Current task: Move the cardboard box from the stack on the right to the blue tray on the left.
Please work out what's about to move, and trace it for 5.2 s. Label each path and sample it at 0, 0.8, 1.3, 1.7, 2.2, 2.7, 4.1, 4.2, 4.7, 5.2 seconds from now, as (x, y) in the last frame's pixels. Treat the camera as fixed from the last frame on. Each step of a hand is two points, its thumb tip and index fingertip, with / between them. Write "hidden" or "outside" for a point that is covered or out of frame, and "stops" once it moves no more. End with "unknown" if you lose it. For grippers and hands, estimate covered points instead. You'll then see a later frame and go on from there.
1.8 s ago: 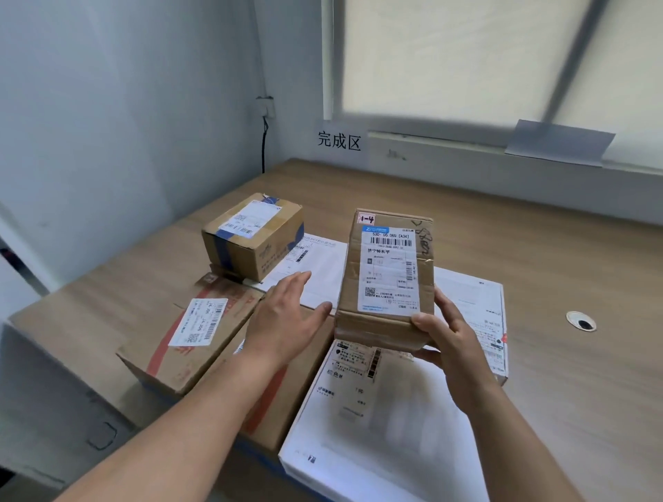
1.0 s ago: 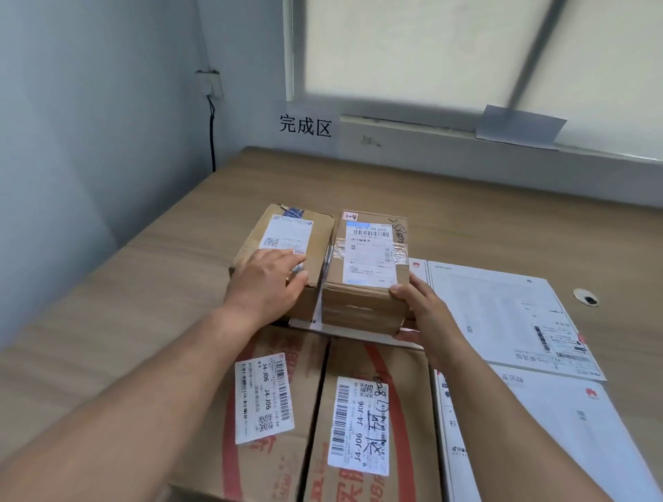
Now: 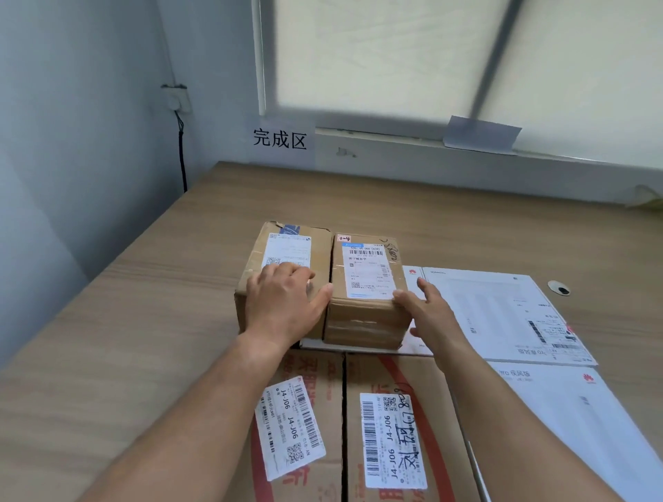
left hand: (329, 280)/(312, 269) (533, 378)/(497, 350) outside outside outside outside outside outside outside outside
right hand: (396, 289)/(416, 275) (590, 384)/(595, 356) outside outside outside outside outside outside outside outside

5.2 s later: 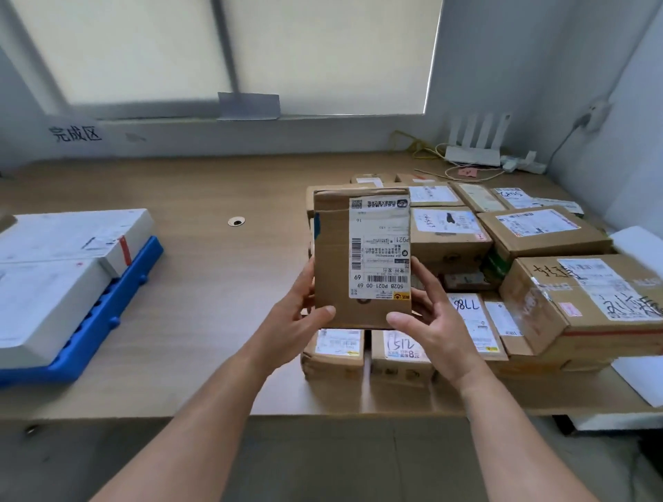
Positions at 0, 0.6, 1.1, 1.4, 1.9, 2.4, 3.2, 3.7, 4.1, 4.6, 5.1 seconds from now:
creased cardboard box with teal tape patch: (362, 258) (160, 253) (58, 259) (20, 245) (10, 225) (2, 217) (10, 222) stops
left hand: (335, 307)/(326, 250) (105, 306)/(92, 255) outside outside outside outside outside outside outside outside/(2, 239) (120, 289)/(124, 255)
right hand: (387, 318)/(408, 255) (151, 312)/(172, 252) (50, 301)/(66, 248) (21, 278)/(28, 234) (8, 248)/(18, 211) outside/(5, 208) outside/(13, 220) outside/(27, 216) outside/(8, 205) (49, 249)/(59, 233) (153, 289)/(174, 268)

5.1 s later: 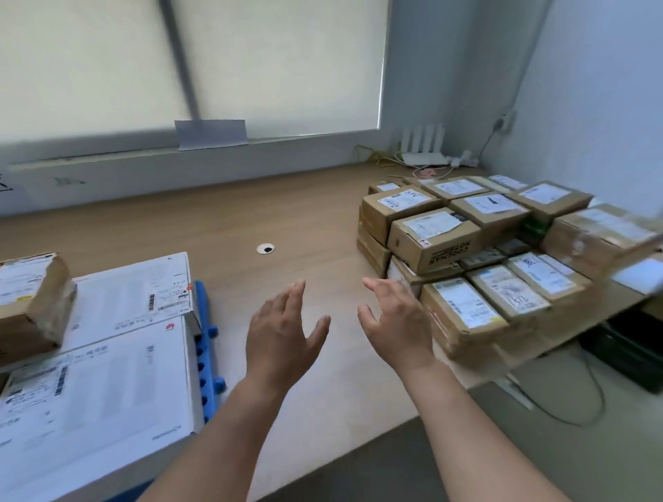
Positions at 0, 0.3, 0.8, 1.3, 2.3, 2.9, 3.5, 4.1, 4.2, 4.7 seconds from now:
cardboard box with BTN tape and red stripes: (601, 240) (601, 240) (601, 240) (601, 240) (615, 238) (637, 237) (626, 215) (496, 223) (484, 228) (377, 257)
left hand: (327, 317)/(300, 285) (424, 307)/(398, 264) (539, 260)/(513, 223) (599, 238)/(569, 211) (624, 234)/(582, 230) (626, 243)/(590, 227) (615, 211)/(556, 205) (446, 264)/(403, 244) (430, 271)/(382, 253) (333, 318)/(269, 309)
right hand: (364, 306)/(366, 283) (458, 305)/(461, 282) (566, 271)/(572, 255) (631, 251)/(639, 236) (658, 216)/(650, 218) outside/(651, 232) outside/(635, 215) (554, 238)/(516, 214) (544, 239)/(500, 219) (427, 264)/(403, 241)

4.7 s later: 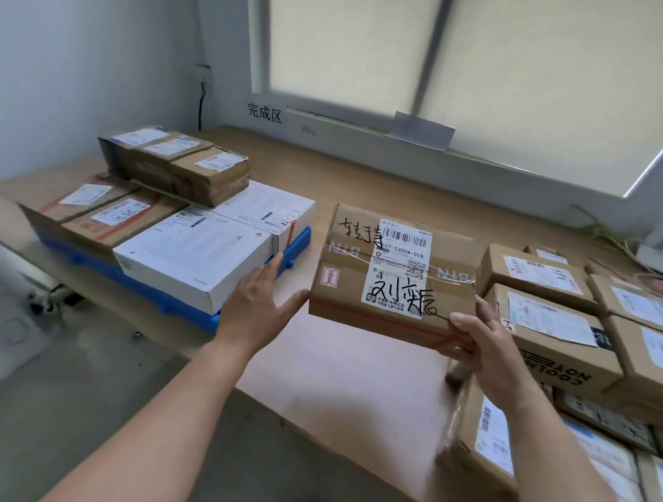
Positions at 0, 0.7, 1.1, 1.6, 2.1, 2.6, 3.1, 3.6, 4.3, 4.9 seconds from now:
cardboard box with BTN tape and red stripes: (394, 274) (315, 213) (286, 189) (269, 186) (268, 191) (271, 193) stops
left hand: (308, 285)/(279, 246) (237, 209)/(226, 183) (210, 181)/(212, 162) (217, 158)/(223, 153) (221, 167)/(226, 163) (220, 169)/(225, 161) (222, 168)/(225, 155) (247, 180)/(256, 174) (337, 280)/(340, 268) (492, 408)/(495, 360)
right hand: (444, 320)/(450, 288) (341, 228)/(346, 214) (300, 192)/(310, 189) (279, 185)/(285, 183) (282, 188)/(280, 191) (284, 186)/(287, 199) (284, 176)/(297, 194) (290, 195)/(304, 186) (378, 290)/(400, 277) (555, 432)/(592, 419)

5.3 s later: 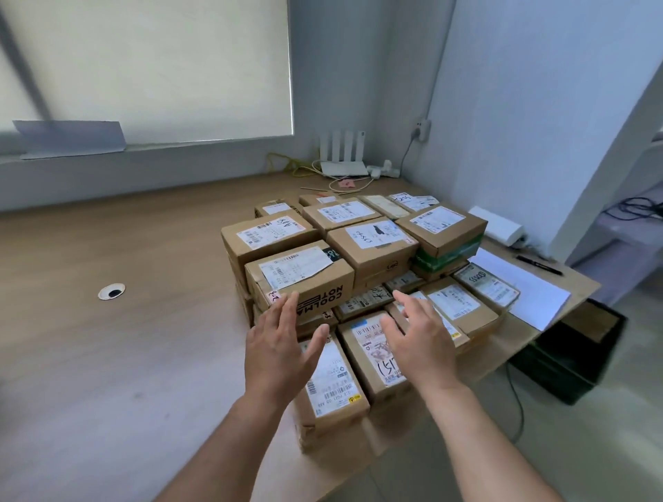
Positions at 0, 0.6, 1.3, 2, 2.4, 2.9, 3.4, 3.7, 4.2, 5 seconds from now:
COOLMAN NOTE cardboard box: (300, 282) (301, 284) (304, 287) (282, 299) (234, 336) (31, 404) outside outside outside hidden
left hand: (322, 322)/(293, 287) (284, 280)/(245, 269) (290, 307)/(260, 289) (261, 342)/(224, 303) (201, 399)/(156, 361) outside unknown
right hand: (385, 312)/(394, 288) (354, 273)/(357, 270) (348, 278)/(346, 276) (339, 305)/(330, 266) (306, 346)/(283, 289) (111, 429)/(92, 353) outside outside outside unknown

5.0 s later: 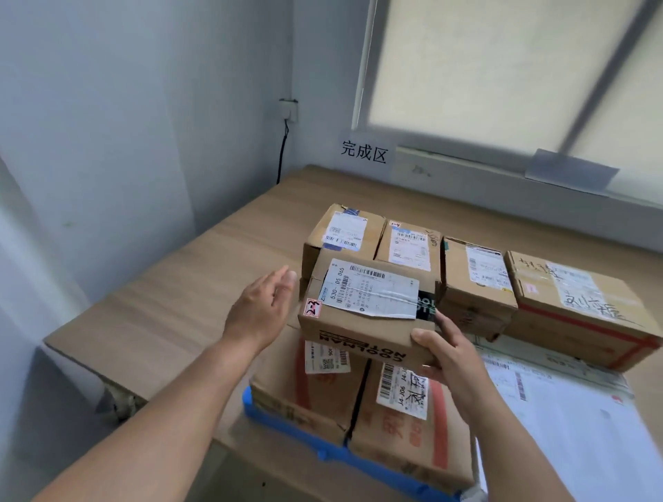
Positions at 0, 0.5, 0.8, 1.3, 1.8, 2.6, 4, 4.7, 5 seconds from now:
COOLMAN NOTE cardboard box: (369, 308) (340, 296) (341, 298) (341, 297) (340, 301) (340, 301) hidden hidden hidden
left hand: (291, 273)/(288, 262) (308, 273)/(296, 252) (317, 291)/(295, 255) (316, 292)/(296, 264) (322, 290)/(289, 253) outside outside outside outside
right hand: (413, 333)/(426, 304) (365, 310)/(392, 295) (360, 341)/(387, 300) (360, 340)/(389, 299) (397, 356)/(419, 315) outside outside outside outside

